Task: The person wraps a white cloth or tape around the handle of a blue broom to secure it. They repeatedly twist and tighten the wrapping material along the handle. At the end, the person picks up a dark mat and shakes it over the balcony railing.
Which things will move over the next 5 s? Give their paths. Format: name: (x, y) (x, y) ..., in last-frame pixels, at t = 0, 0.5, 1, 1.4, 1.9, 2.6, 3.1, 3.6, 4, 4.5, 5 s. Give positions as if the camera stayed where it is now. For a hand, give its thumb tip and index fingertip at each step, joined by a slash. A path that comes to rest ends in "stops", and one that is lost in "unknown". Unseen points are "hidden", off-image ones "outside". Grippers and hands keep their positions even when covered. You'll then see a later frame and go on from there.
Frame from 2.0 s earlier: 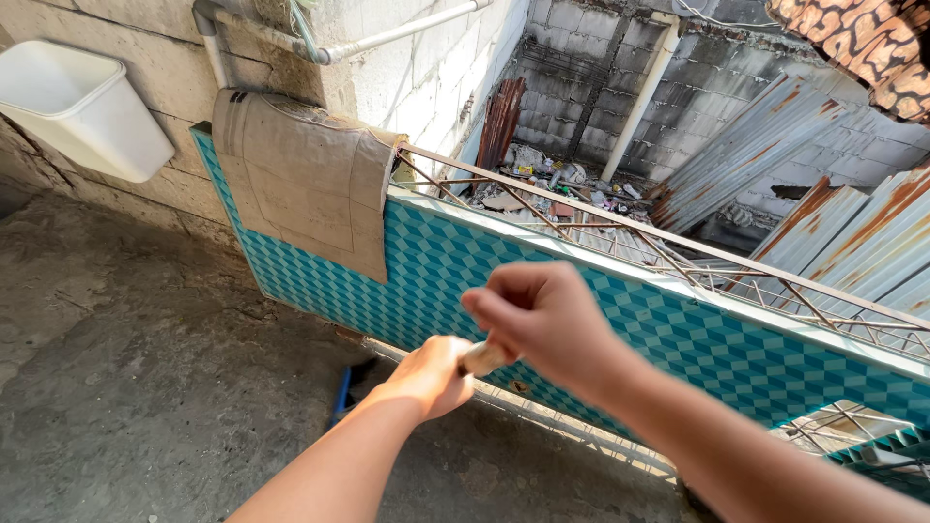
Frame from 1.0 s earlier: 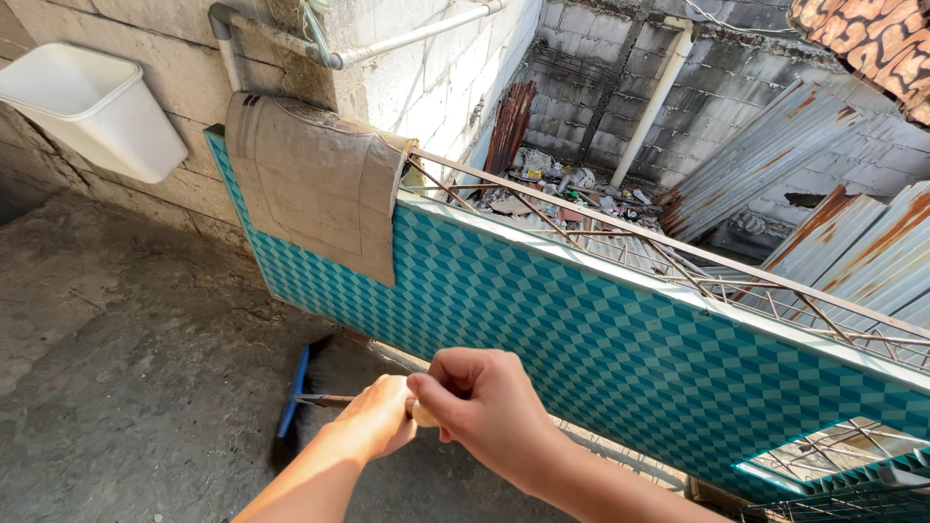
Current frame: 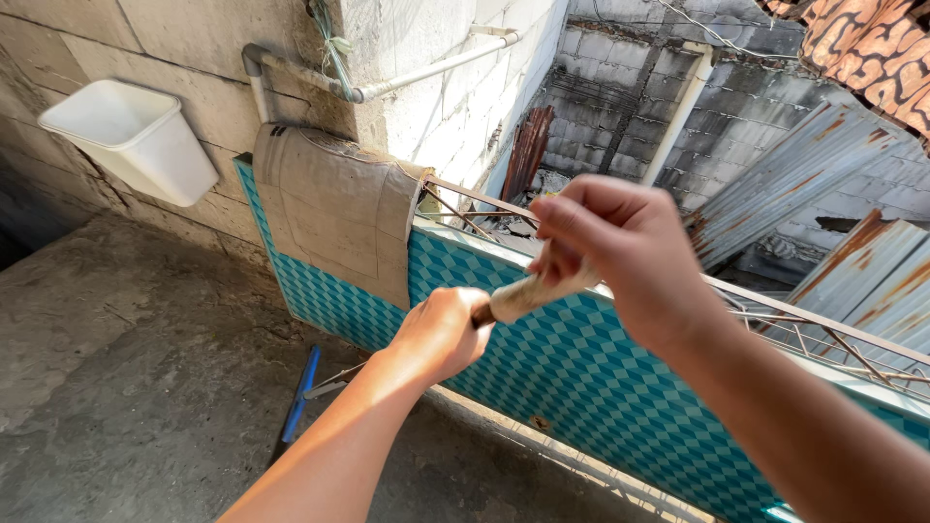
blue-headed broom with brown handle and white grip: (468, 320) (527, 343) (506, 405) (497, 472) outside outside outside hidden hidden hidden hidden
left hand: (484, 321)/(488, 322) (538, 319)/(522, 339) (510, 368)/(493, 368) (494, 401)/(481, 417) outside outside outside outside outside outside outside
right hand: (544, 209)/(544, 241) (559, 192)/(567, 226) (512, 298)/(543, 326) (502, 219)/(544, 275) outside outside unknown

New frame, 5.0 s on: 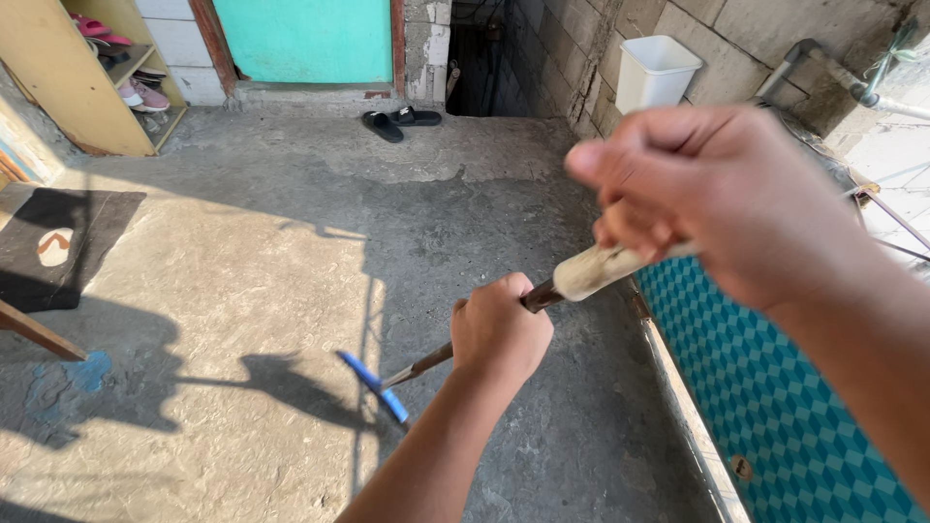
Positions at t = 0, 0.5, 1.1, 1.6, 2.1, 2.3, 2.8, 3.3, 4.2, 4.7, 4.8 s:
blue-headed broom with brown handle and white grip: (501, 321) (392, 413) (378, 363) (218, 310) outside outside outside outside outside outside outside
left hand: (527, 311)/(533, 328) (422, 402)/(430, 411) (419, 348)/(414, 361) (301, 291)/(291, 275) (8, 508)/(34, 502) outside outside outside outside outside outside
right hand: (581, 152)/(626, 218) (411, 345)/(456, 374) (466, 212)/(504, 250) (208, 155)/(246, 193) outside outside outside outside outside outside outside

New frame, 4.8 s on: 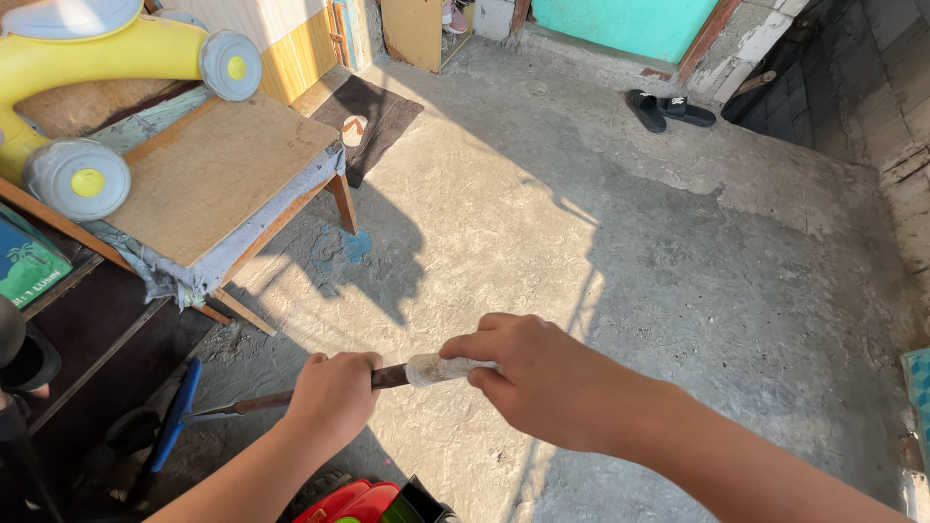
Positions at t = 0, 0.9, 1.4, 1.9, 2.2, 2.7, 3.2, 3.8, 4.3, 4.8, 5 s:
blue-headed broom with brown handle and white grip: (328, 388) (309, 380) (306, 385) (331, 347) (313, 325) (267, 346) (259, 308) (278, 295) (260, 295) (256, 277) (266, 271)
left hand: (374, 386)/(370, 392) (348, 377)/(348, 388) (358, 376)/(355, 377) (401, 335)/(385, 319) (383, 303)/(380, 300) (330, 325)/(334, 323) (325, 289)/(313, 299) (344, 279)/(334, 300) (326, 287)/(315, 305) (322, 267)/(313, 288) (329, 257)/(328, 271)
right hand: (474, 377)/(443, 359) (414, 394)/(395, 373) (425, 389)/(397, 369) (455, 327)/(453, 301) (454, 275)/(440, 265) (430, 320)/(367, 311) (348, 261)/(318, 261) (368, 231)/(336, 246) (357, 232)/(316, 251) (369, 221)/(323, 231) (384, 189)/(342, 206)

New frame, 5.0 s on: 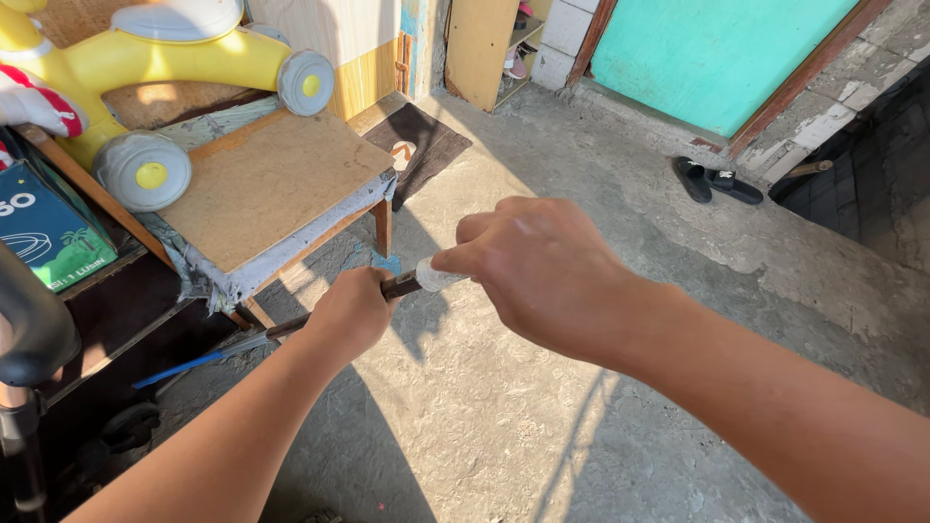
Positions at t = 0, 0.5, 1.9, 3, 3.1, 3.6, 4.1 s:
blue-headed broom with brown handle and white grip: (343, 308) (340, 314) (319, 325) (324, 325) (333, 328) (334, 329) (335, 322)
left hand: (396, 295)/(392, 309) (399, 303)/(392, 320) (372, 321)/(373, 335) (373, 319)/(375, 331) (383, 320)/(385, 335) (374, 326)/(379, 337) (373, 317)/(382, 331)
right hand: (489, 256)/(441, 263) (482, 270)/(438, 277) (452, 304)/(410, 302) (456, 305)/(420, 301) (468, 301)/(433, 297) stops

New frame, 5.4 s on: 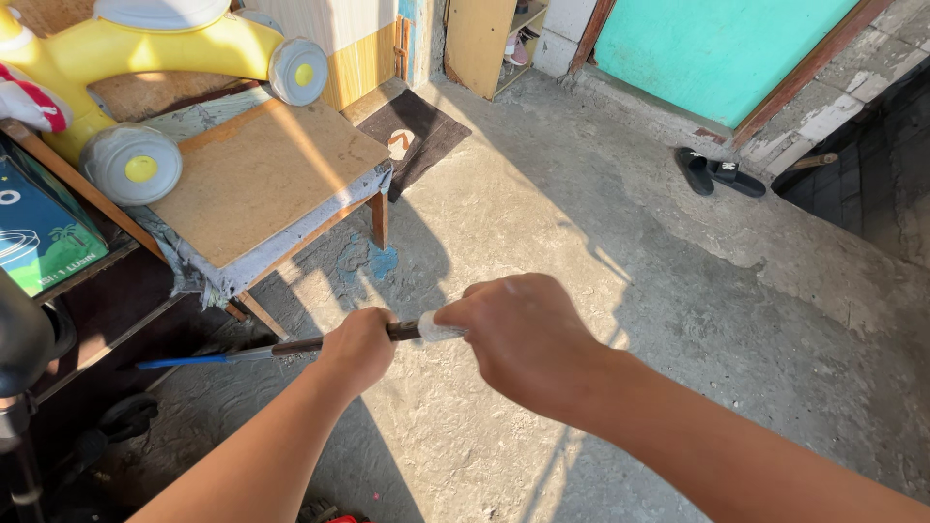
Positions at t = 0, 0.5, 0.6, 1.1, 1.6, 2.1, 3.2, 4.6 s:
blue-headed broom with brown handle and white grip: (349, 338) (343, 321) (353, 334) (336, 320) (327, 320) (333, 303) (407, 379) (460, 414)
left hand: (384, 334)/(393, 349) (376, 319)/(383, 331) (383, 327)/(392, 338) (373, 317)/(379, 324) (368, 315)/(371, 328) (370, 302)/(377, 311) (428, 390)/(429, 403) (453, 426)/(453, 426)
right hand: (485, 328)/(441, 323) (476, 316)/(432, 311) (486, 320)/(442, 316) (465, 303)/(422, 301) (453, 301)/(412, 300) (460, 271)/(414, 276) (527, 388)/(521, 385) (608, 418)/(607, 420)

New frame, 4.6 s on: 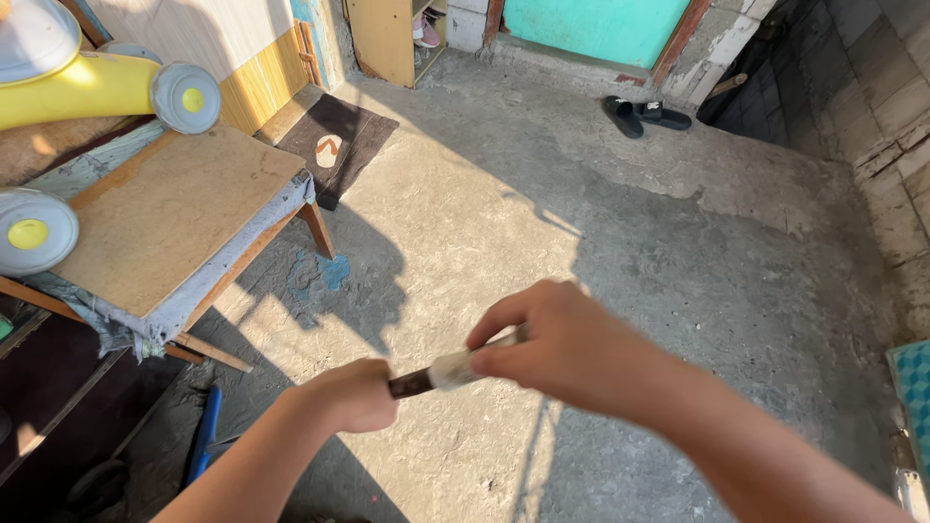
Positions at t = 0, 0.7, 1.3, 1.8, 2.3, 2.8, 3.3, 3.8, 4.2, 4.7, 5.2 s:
blue-headed broom with brown handle and white grip: (356, 401) (375, 424) (467, 365) (409, 413) (369, 403) (432, 388) (377, 431) (355, 465) (452, 394) (372, 428) (353, 454)
left hand: (370, 414)/(376, 414) (401, 437)/(390, 440) (494, 387)/(473, 384) (442, 424)/(411, 438) (401, 403)/(392, 421) (476, 386)/(442, 412) (412, 433)/(389, 450) (393, 465)/(371, 465) (487, 411)/(449, 421) (402, 435)/(377, 442) (377, 458)/(367, 468)
right hand: (469, 366)/(480, 368) (498, 396)/(502, 397) (636, 328)/(634, 329) (488, 427)/(489, 427) (470, 419)/(475, 409) (598, 383)/(599, 370) (481, 465)/(482, 452) (454, 463)/(458, 463) (587, 349)/(591, 354) (476, 437)/(481, 444) (477, 446)/(487, 441)

